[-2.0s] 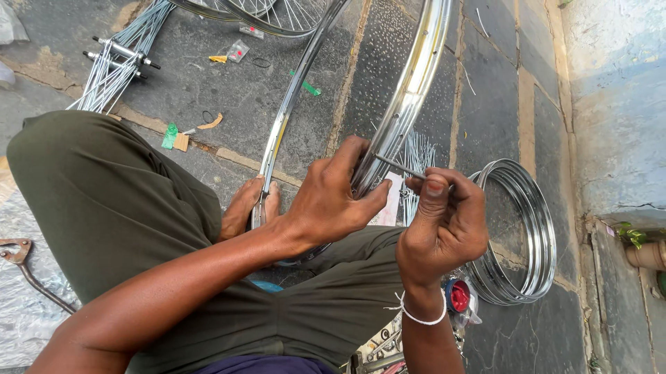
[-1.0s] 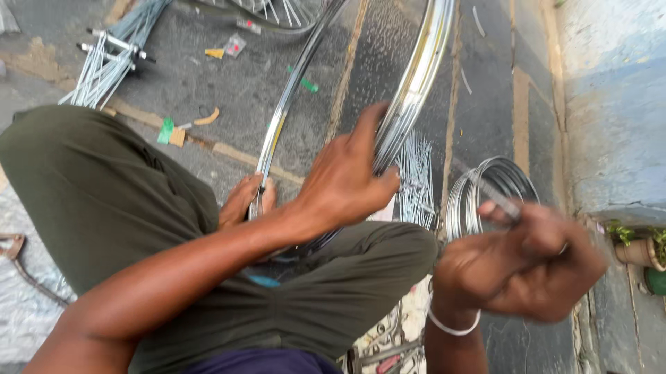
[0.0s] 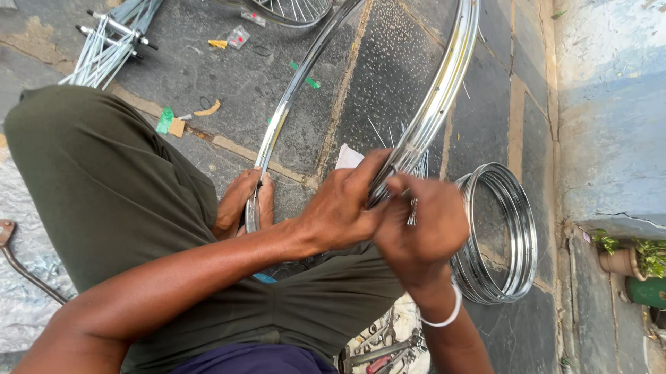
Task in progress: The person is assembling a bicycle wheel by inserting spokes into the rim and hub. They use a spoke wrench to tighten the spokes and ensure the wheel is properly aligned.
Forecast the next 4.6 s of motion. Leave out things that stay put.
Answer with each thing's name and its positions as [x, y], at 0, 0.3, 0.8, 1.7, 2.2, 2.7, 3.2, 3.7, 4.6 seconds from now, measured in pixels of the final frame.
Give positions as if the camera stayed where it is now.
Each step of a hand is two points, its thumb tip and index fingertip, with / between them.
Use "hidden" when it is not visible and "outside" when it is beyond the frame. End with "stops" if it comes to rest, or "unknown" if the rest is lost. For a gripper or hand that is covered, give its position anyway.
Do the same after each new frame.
chrome bicycle rim: [431, 112] [419, 111] [432, 118] [423, 116] [423, 118] [417, 122] [410, 119] [407, 127] [405, 116]
thin metal rod tool: [402, 183] [395, 178] [410, 157] [420, 194] [390, 203] [392, 205] [404, 178] [401, 200] hidden
left hand: [396, 200]/[392, 154] [399, 200]/[396, 154] [395, 200]/[397, 149] [388, 203]/[375, 171] [389, 203]/[381, 165] [386, 203]/[381, 169] [386, 203]/[382, 168] [383, 203]/[376, 170] [401, 175]/[383, 131]
right hand: [418, 170]/[418, 171] [405, 174]/[411, 172] [393, 163]/[402, 164] [447, 208]/[442, 201] [415, 203]/[415, 205] [399, 191]/[404, 188] [399, 188]/[405, 185] [394, 193]/[400, 187] [467, 219]/[468, 213]

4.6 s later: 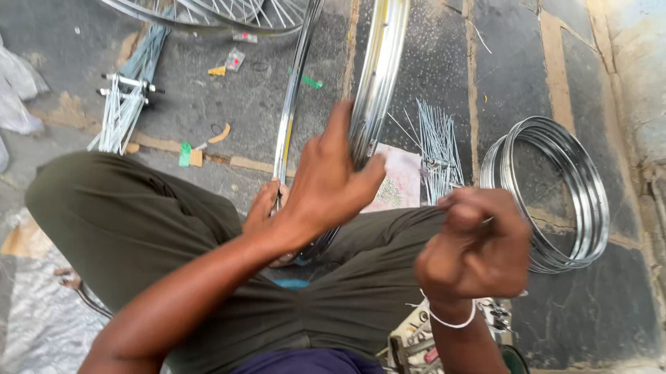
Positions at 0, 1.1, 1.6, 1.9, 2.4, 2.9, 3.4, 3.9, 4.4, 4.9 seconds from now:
chrome bicycle rim: [375, 93] [410, 66] [414, 63] [400, 65] [408, 74] [407, 78] [406, 76] [390, 84] [405, 82] [402, 70]
thin metal rod tool: hidden [407, 152] [400, 160] [405, 136] [400, 137] [380, 152] [402, 110] [391, 144] [438, 155] [411, 146]
left hand: [383, 156]/[357, 114] [393, 171]/[376, 134] [393, 172]/[379, 135] [393, 167]/[379, 139] [397, 166]/[379, 128] [395, 167]/[380, 130] [398, 159]/[381, 134] [398, 162]/[377, 136] [398, 167]/[380, 135] [393, 168]/[371, 128]
right hand: [449, 191]/[452, 184] [421, 150]/[430, 149] [418, 142]/[427, 147] [417, 143]/[423, 150] [393, 142]/[401, 142] [388, 144]/[393, 141] [398, 124]/[409, 140] [386, 125]/[396, 139] [474, 133]/[462, 135] [423, 140]/[431, 142]

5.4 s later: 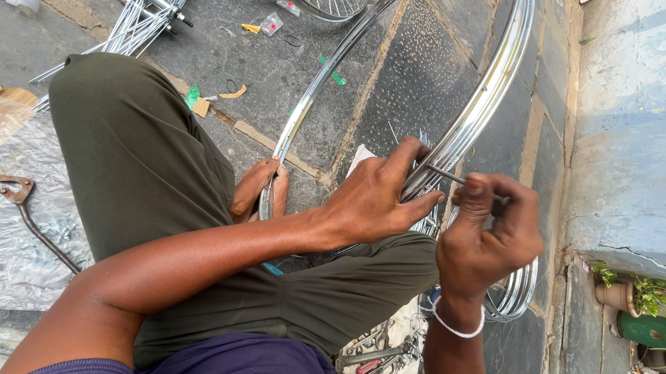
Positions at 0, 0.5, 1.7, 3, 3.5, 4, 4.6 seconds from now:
chrome bicycle rim: [481, 106] [473, 101] [475, 116] [472, 127] [444, 127] [474, 121] [486, 118]
thin metal rod tool: [463, 182] [450, 154] [446, 185] [456, 191] [447, 214] [481, 203] [445, 198]
left hand: [433, 200]/[425, 158] [438, 195]/[429, 162] [426, 202]/[427, 149] [425, 204]/[426, 155] [433, 188]/[426, 131] [426, 205]/[425, 154] [430, 209]/[425, 157]
right hand: [477, 174]/[477, 184] [465, 150]/[463, 152] [476, 192]/[485, 185] [467, 181]/[463, 185] [480, 224]/[481, 218] [510, 223]/[502, 212] [471, 189]/[474, 190]

